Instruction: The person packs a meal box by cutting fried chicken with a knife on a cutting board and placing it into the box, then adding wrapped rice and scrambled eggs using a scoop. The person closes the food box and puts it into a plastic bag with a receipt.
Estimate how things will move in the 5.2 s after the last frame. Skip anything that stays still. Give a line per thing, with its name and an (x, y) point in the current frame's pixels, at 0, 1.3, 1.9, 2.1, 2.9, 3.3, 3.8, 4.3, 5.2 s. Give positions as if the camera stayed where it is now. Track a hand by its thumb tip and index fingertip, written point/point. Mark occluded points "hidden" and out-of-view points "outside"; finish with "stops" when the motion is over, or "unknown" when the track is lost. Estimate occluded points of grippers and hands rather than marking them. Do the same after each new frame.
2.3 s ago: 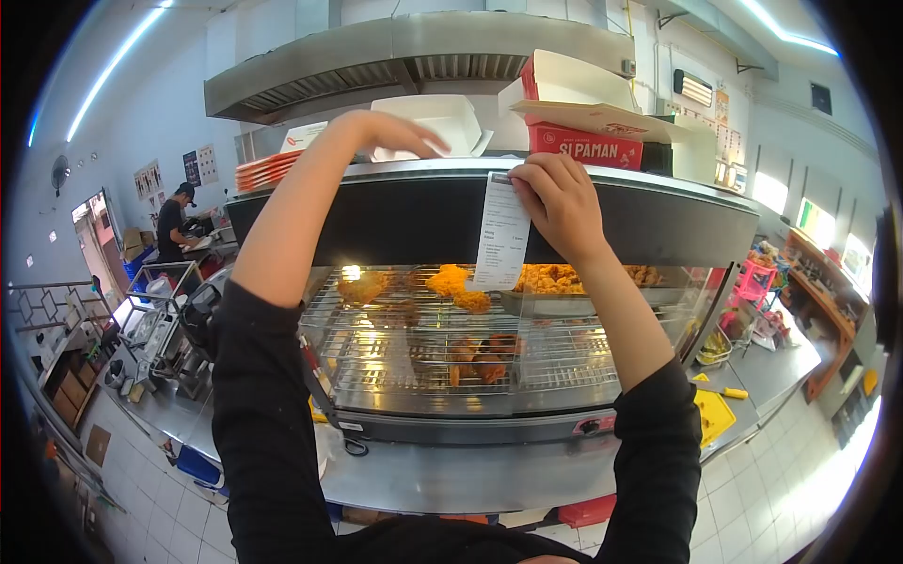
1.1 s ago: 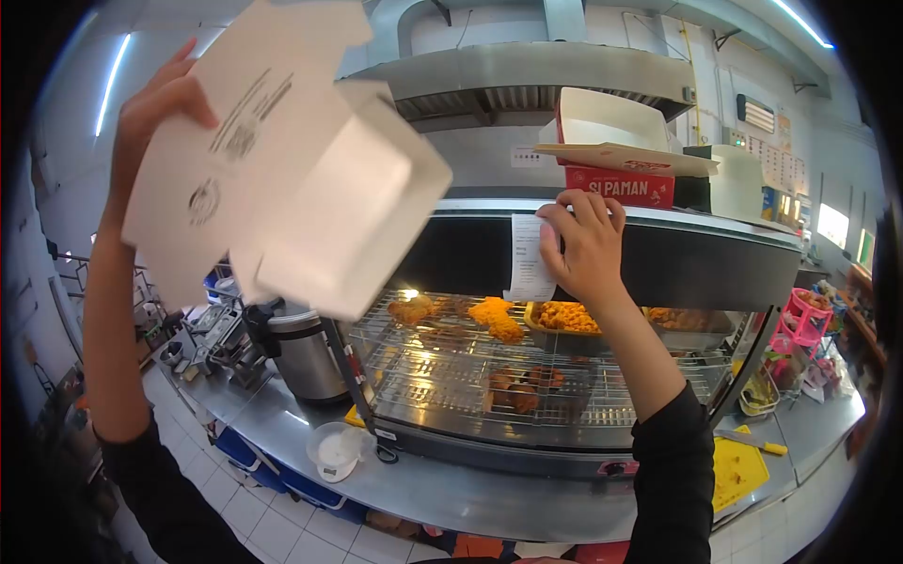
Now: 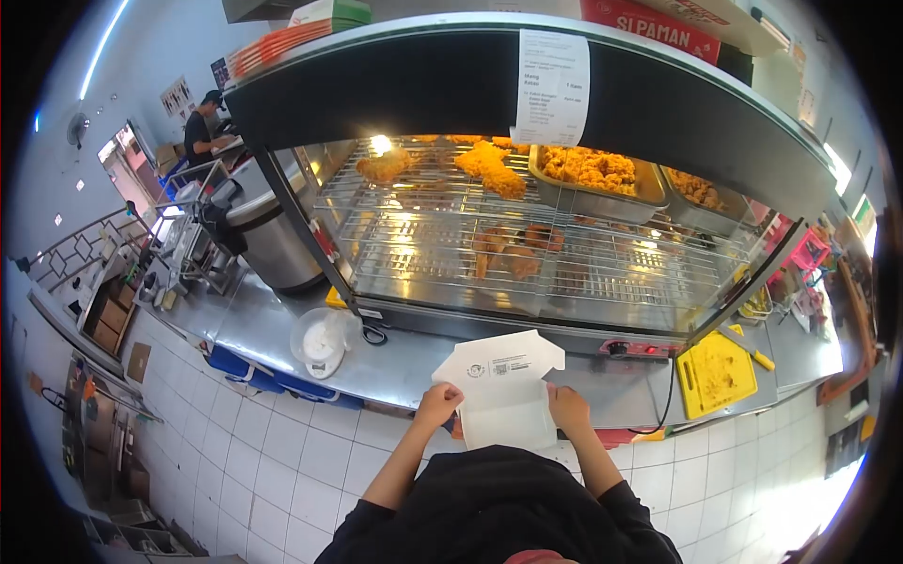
white paper meal box: (505, 395) (504, 407) (494, 400) (487, 394) (473, 355) stops
fried chicken fillet: (491, 171) (491, 171) (491, 171) (491, 171) (491, 171) (491, 171) (491, 171) (491, 171) (409, 386)
sliding glass warmer door: (416, 233) (416, 233) (416, 233) (416, 233) (416, 233) (416, 233) (426, 224) (521, 237) (627, 261)
left hand: (462, 397)/(459, 395) (463, 405)/(457, 395) (448, 401)/(444, 402) (438, 395)/(436, 394) (391, 393)/(393, 388) (398, 427)/(394, 422) (377, 429)/(376, 425) (334, 483)/(331, 463) (392, 467)/(410, 451)
right hand: (551, 386)/(558, 400) (537, 396)/(548, 412) (518, 388)/(527, 398) (521, 385)/(528, 397) (405, 365)/(392, 362) (420, 336)/(380, 323) (326, 270)/(327, 257) (362, 250)/(382, 248) (417, 393)/(408, 372)

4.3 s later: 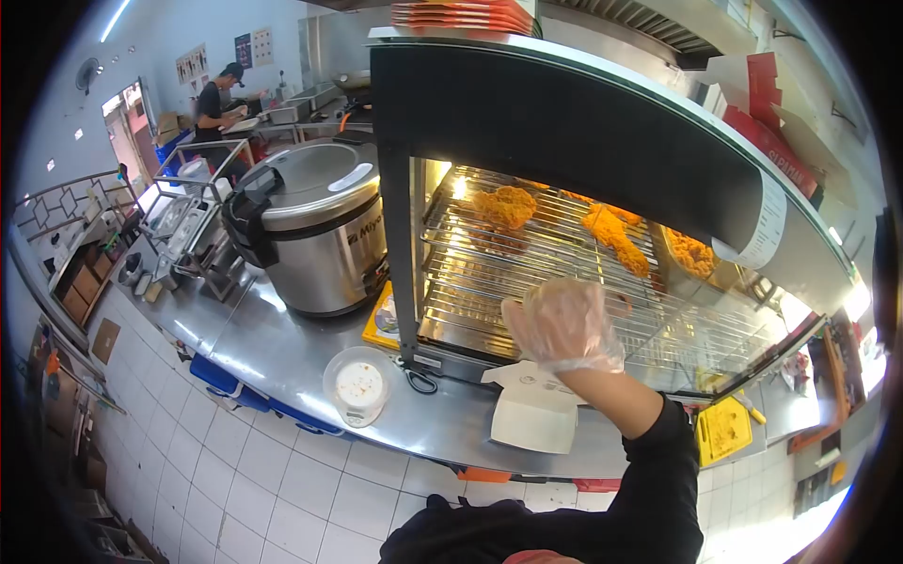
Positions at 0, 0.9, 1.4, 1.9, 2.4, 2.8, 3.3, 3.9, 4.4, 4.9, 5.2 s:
fried chicken fillet: (617, 241) (531, 460) (695, 530) (723, 493) (739, 418) (733, 419) (723, 429) stops
yellow-handled knife: (751, 409) (751, 409) (751, 409) (751, 409) (751, 409) (742, 390) (752, 409) (731, 434) (726, 425) (735, 418) (727, 419)
sliding glass warmer door: (628, 310) (684, 333) (684, 333) (684, 333) hidden hidden hidden hidden hidden hidden hidden
left hand: (392, 550)/(386, 527) (457, 529)/(473, 510) outside (625, 561)/(641, 553) (713, 483)/(727, 473) (736, 430)/(738, 413) (758, 396)/(764, 385) (745, 389)/(748, 384) (744, 384)/(744, 378) (752, 380)/(753, 376) (742, 386)/(739, 383)
right hand: (523, 320)/(542, 319) (560, 471)/(531, 446) (725, 526)/(704, 513) (741, 483)/(728, 479) (754, 425)/(757, 414) (752, 408)/(749, 396) (758, 423)/(758, 420) (747, 438)/(742, 438) (741, 433)/(739, 432) (749, 427)/(747, 426) (742, 424)/(740, 425)

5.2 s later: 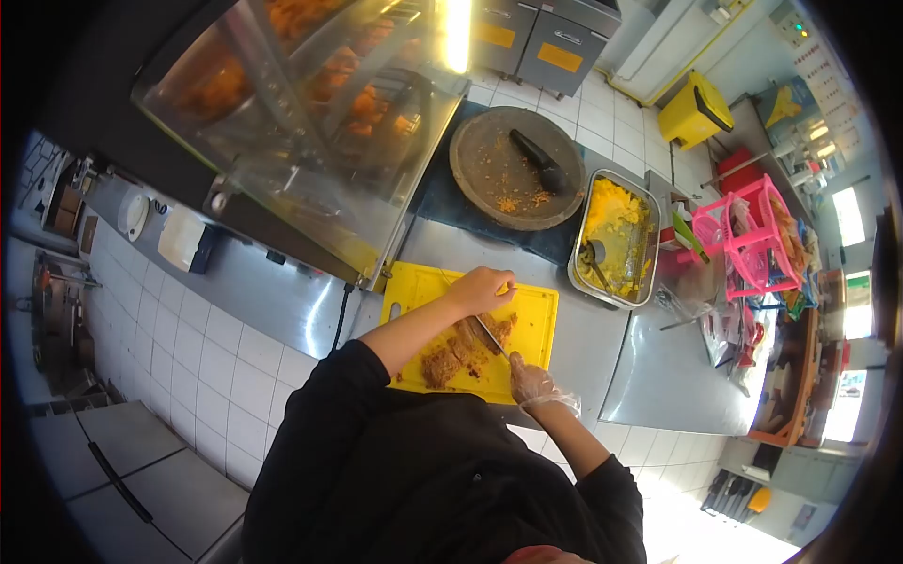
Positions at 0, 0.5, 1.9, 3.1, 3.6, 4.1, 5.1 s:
fried chicken fillet: (464, 350) (464, 350) (469, 346) (457, 345) (448, 334) (421, 347) (456, 342)
yellow-handled knife: (495, 340) (507, 337) (455, 387) (548, 323) stops
left hand: (517, 295)/(514, 286) (524, 289)/(522, 285) (468, 329)/(481, 305) (388, 407)/(376, 391) (358, 464)/(359, 459) (270, 512)/(271, 510) (200, 406)/(203, 404)
right hand: (512, 368)/(514, 366) (526, 367)/(530, 363) (467, 409)/(467, 397) (455, 359)/(485, 306) (413, 365)/(429, 329) (396, 375)/(406, 344) (420, 333)/(432, 333)

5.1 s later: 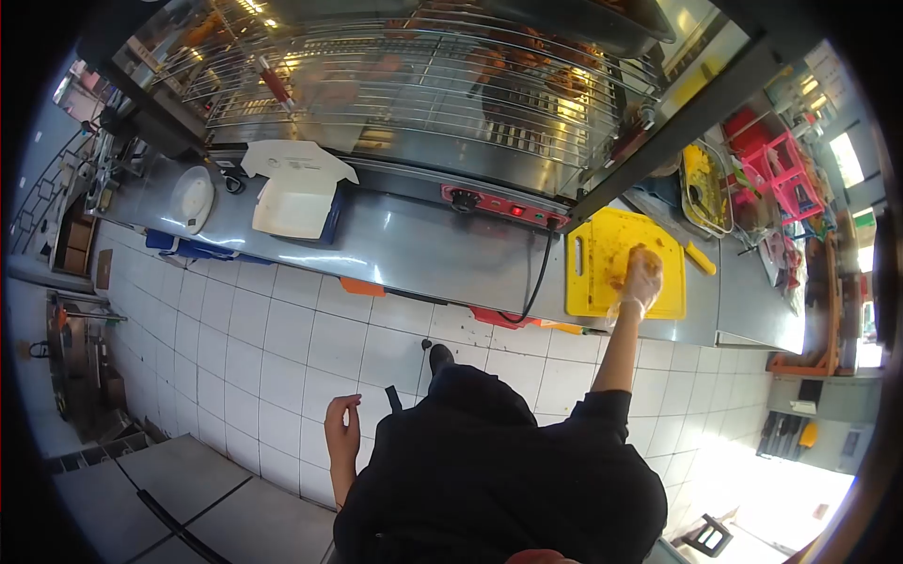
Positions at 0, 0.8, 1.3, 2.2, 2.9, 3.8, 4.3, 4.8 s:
fried chicken fillet: (639, 265) (297, 208) (329, 219) stops
rice cooker lid: hidden hidden hidden (127, 86) (127, 86) (152, 13) (177, 19) (202, 26)
left hand: (355, 405)/(360, 401) (337, 430)/(339, 426) (346, 428)/(347, 424) (283, 439)/(285, 434) (121, 201)/(117, 191) unknown
right hand: (633, 252)/(638, 251) (280, 212)/(283, 198) (591, 248)/(607, 235) (284, 219)/(289, 205) (176, 199)/(183, 182) (106, 94)/(103, 92) unknown

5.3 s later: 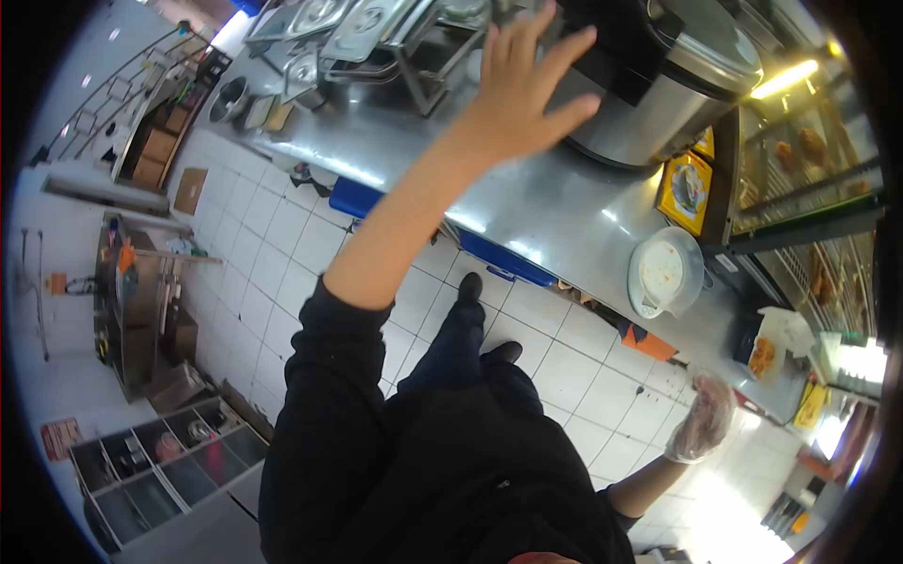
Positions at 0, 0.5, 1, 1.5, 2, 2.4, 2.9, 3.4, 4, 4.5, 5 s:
blue cooler box with lid: (360, 202) (360, 202) (374, 199) (366, 181) (371, 174) (381, 177) (390, 217) stops
white paper-wrapped rice: hidden hidden hidden hidden hidden hidden hidden (407, 187) (295, 208) outside outside
left hand: (587, 104)/(593, 46) (343, 266)/(337, 262) (339, 189)/(330, 187) (336, 183)/(330, 188) (369, 207)/(383, 202) (371, 219)/(379, 213) (376, 271)/(384, 266) (363, 281)/(369, 279) (291, 215)/(299, 200) outside outside
right hand: (702, 399)/(702, 387) (493, 296)/(503, 288) (333, 245)/(331, 245) (293, 195)/(291, 197) (245, 214)/(240, 213) (441, 177)/(445, 167) (421, 173)/(420, 163) (394, 185)/(416, 174) (303, 213)/(325, 191) outside/(534, 557) (580, 539)/(580, 530)

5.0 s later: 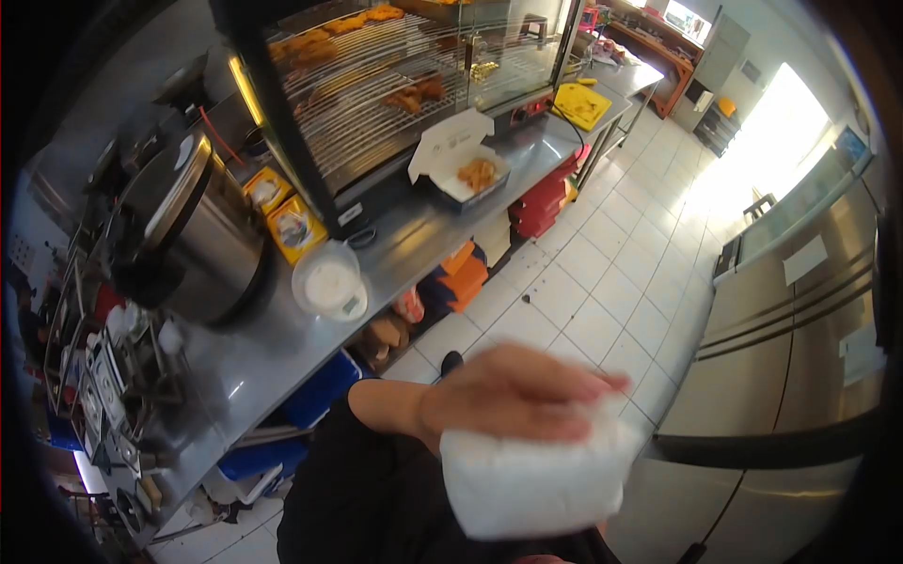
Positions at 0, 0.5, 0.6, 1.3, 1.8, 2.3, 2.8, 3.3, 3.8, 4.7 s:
white paper-wrapped rice: (536, 477) (466, 150) (496, 130) (632, 59) (631, 66) (578, 63) (579, 64) (571, 71) (557, 78) (555, 80)
left hand: (529, 465)/(575, 384) (471, 155)/(459, 137) (499, 133)/(481, 120) (649, 79)/(599, 42) (644, 83)/(594, 47) (591, 66)/(543, 58) (600, 68)/(537, 50) (590, 73)/(535, 59) (569, 75)/(529, 67) (578, 85)/(532, 73)
right hand: (602, 415)/(595, 412) (573, 386)/(572, 388) (572, 384)/(572, 382) (622, 221)/(609, 231) (615, 263)/(610, 276) (612, 250)/(608, 264) (602, 238)/(601, 252) (606, 255)/(607, 264) (599, 247)/(600, 258) (588, 245)/(586, 255)

